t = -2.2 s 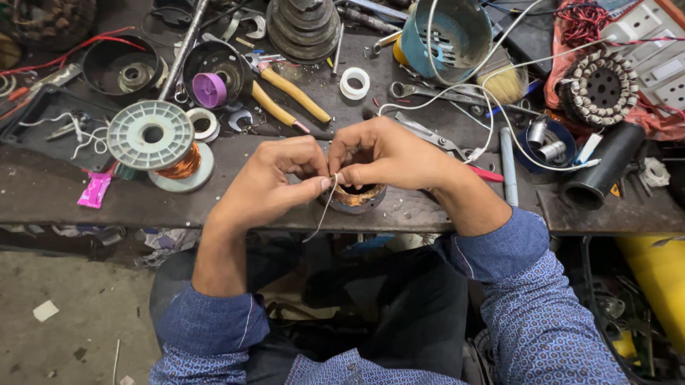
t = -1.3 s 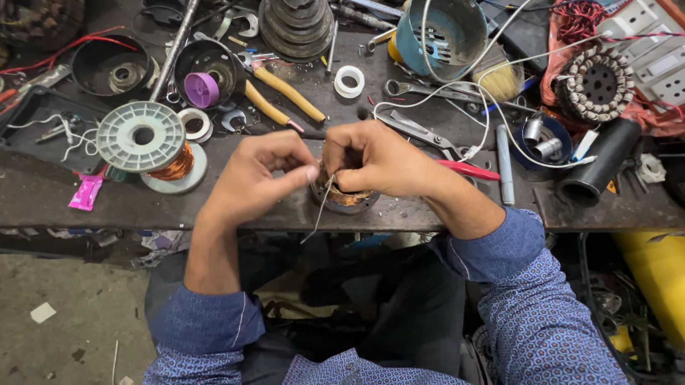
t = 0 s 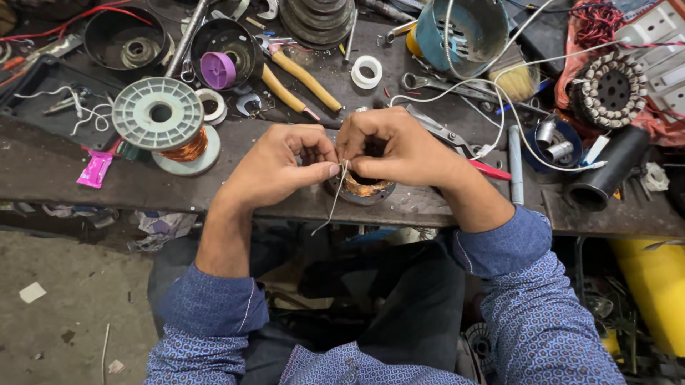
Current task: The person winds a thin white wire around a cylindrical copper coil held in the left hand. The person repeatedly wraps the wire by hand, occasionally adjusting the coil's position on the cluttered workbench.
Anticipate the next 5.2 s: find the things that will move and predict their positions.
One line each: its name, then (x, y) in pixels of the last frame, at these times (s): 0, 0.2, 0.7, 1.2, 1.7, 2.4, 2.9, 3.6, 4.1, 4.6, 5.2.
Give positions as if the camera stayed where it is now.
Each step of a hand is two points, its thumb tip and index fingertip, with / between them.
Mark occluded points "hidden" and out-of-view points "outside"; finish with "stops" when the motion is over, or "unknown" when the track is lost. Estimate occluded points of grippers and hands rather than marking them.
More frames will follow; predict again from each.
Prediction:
thin white wire: (336, 196) (336, 196) (332, 196) (330, 203) (324, 190) (322, 192) (321, 189) (322, 186) (326, 191) (327, 195) (341, 189)
left hand: (337, 169)/(330, 170) (333, 166)/(326, 166) (335, 158)/(326, 167) (336, 201)/(320, 188) (327, 171)/(323, 165) (321, 186)/(325, 174) (322, 182)/(325, 173) (331, 160)/(332, 148) (343, 160)/(342, 148) (352, 163)/(354, 125) (344, 174)/(339, 174)
right hand: (354, 165)/(357, 157) (355, 164)/(352, 156) (348, 176)/(342, 159) (367, 180)/(345, 175) (366, 184)/(343, 179) (366, 181)/(358, 175) (368, 173)/(359, 169) (356, 167)/(346, 157) (355, 171)/(344, 163) stops

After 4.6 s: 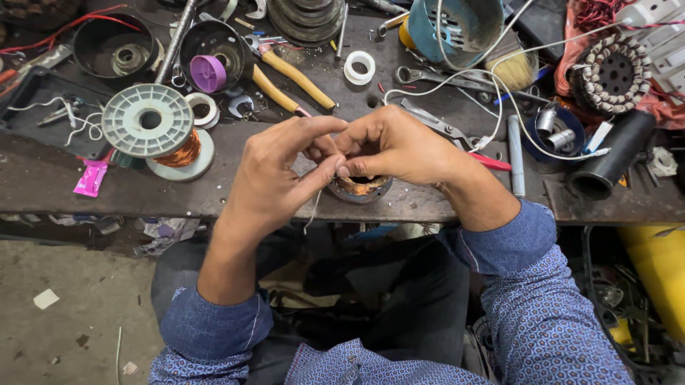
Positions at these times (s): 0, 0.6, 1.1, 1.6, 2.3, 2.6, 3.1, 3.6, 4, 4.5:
thin white wire: (319, 197) (334, 190) (333, 191) (331, 190) (331, 190) (336, 187) (333, 206) (336, 193) stops
left hand: (342, 164)/(342, 125) (336, 175)/(331, 174) (333, 176)/(324, 173) (335, 172)/(329, 170) (334, 176)/(323, 174) (336, 177)/(326, 169) (341, 176)/(332, 167) (322, 158)/(317, 150) (328, 170)/(325, 166) (331, 170)/(328, 170)
right hand: (342, 173)/(336, 166) (345, 170)/(337, 166) (348, 168)/(337, 164) (348, 166)/(338, 162) (345, 170)/(339, 165) (349, 168)/(343, 163) (350, 165)/(347, 159) (351, 177)/(353, 167) (350, 170)/(350, 161) (351, 168)/(349, 159)

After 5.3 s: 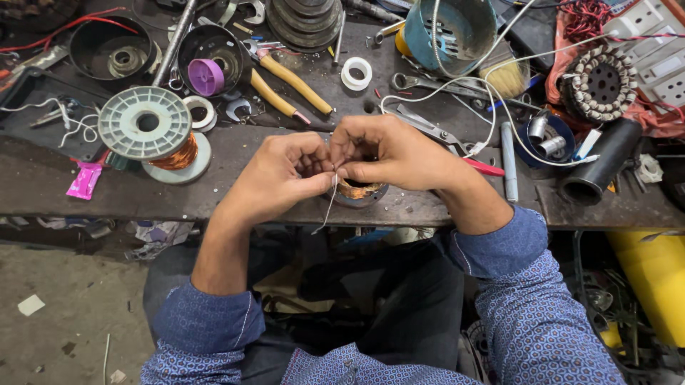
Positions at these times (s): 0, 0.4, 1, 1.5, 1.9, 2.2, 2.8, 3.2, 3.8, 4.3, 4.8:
thin white wire: (333, 197) (330, 200) (329, 199) (325, 198) (323, 194) (323, 192) (316, 191) (313, 193) (314, 203) (314, 197) (310, 195)
left hand: (336, 179)/(327, 175) (321, 166)/(324, 158) (326, 172)/(331, 164) (328, 174)/(325, 172) (324, 173)/(321, 173) (323, 173)/(323, 170) (320, 175)/(318, 179) (316, 174)/(316, 180) (318, 193)/(314, 184) (319, 178)/(313, 173) (320, 170)/(315, 159)
right hand: (345, 176)/(339, 164) (349, 178)/(353, 164) (345, 182)/(365, 172) (341, 169)/(367, 157) (340, 183)/(338, 167) (354, 180)/(349, 169) (349, 180)/(343, 167) (347, 180)/(340, 170) (352, 177)/(346, 170) (347, 177)/(342, 173) (338, 175)/(333, 160)

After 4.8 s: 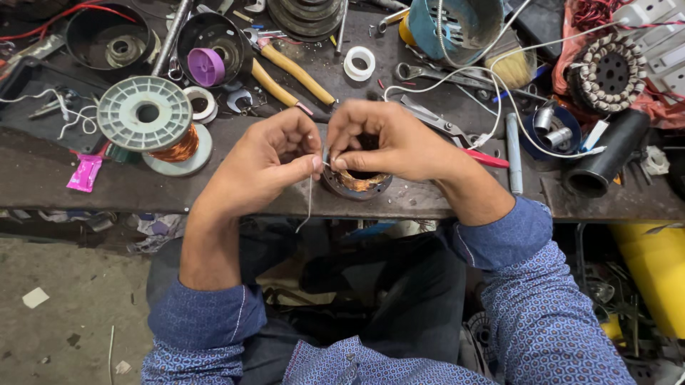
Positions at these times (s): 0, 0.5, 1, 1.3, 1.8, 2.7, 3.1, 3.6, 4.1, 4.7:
thin white wire: (310, 188) (313, 198) (316, 187) (328, 188) (328, 188) (330, 189) (330, 187) (332, 186) (330, 187) (326, 193)
left hand: (321, 163)/(315, 151) (336, 162)/(333, 142) (314, 142)/(323, 123) (326, 174)/(325, 163) (325, 167)/(325, 162) (331, 174)/(326, 172) (321, 154)/(321, 155) (332, 164)/(327, 164) (329, 168)/(323, 163) (329, 176)/(320, 170)

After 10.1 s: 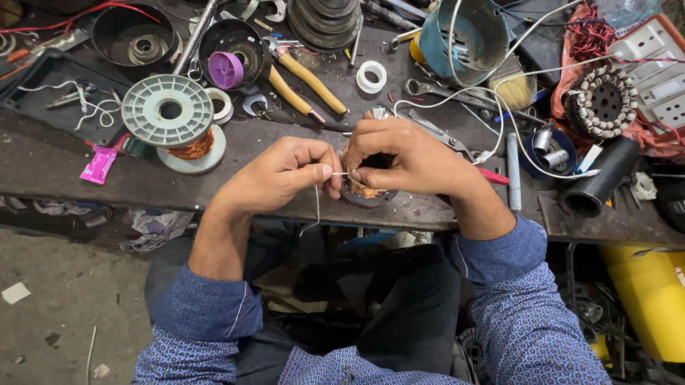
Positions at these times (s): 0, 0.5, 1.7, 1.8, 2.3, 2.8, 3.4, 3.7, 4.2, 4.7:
thin white wire: (318, 192) (313, 189) (325, 190) (325, 191) (324, 196) (327, 194) (328, 188) (331, 193) (334, 187) (345, 205)
cylindrical copper coil (motor stator): (366, 187) (362, 185) (365, 184) (366, 185) (367, 187) (369, 187) (365, 185) (368, 185) (373, 180) (390, 163)
left hand: (333, 173)/(333, 186) (324, 164)/(316, 169) (341, 169)/(340, 160) (343, 169)/(340, 161) (340, 171)/(334, 165) (340, 174)/(336, 169) (342, 169)/(345, 163) (338, 175)/(345, 166) (332, 165)/(339, 155) (362, 193)/(351, 182)
right hand: (361, 179)/(357, 171) (358, 176)/(352, 170) (348, 162)/(349, 151) (347, 163)/(349, 150) (354, 180)/(348, 160) (361, 172)/(353, 166) (355, 171)/(350, 162) (354, 164)/(349, 150) (377, 153)/(367, 144) (376, 186)/(377, 175)

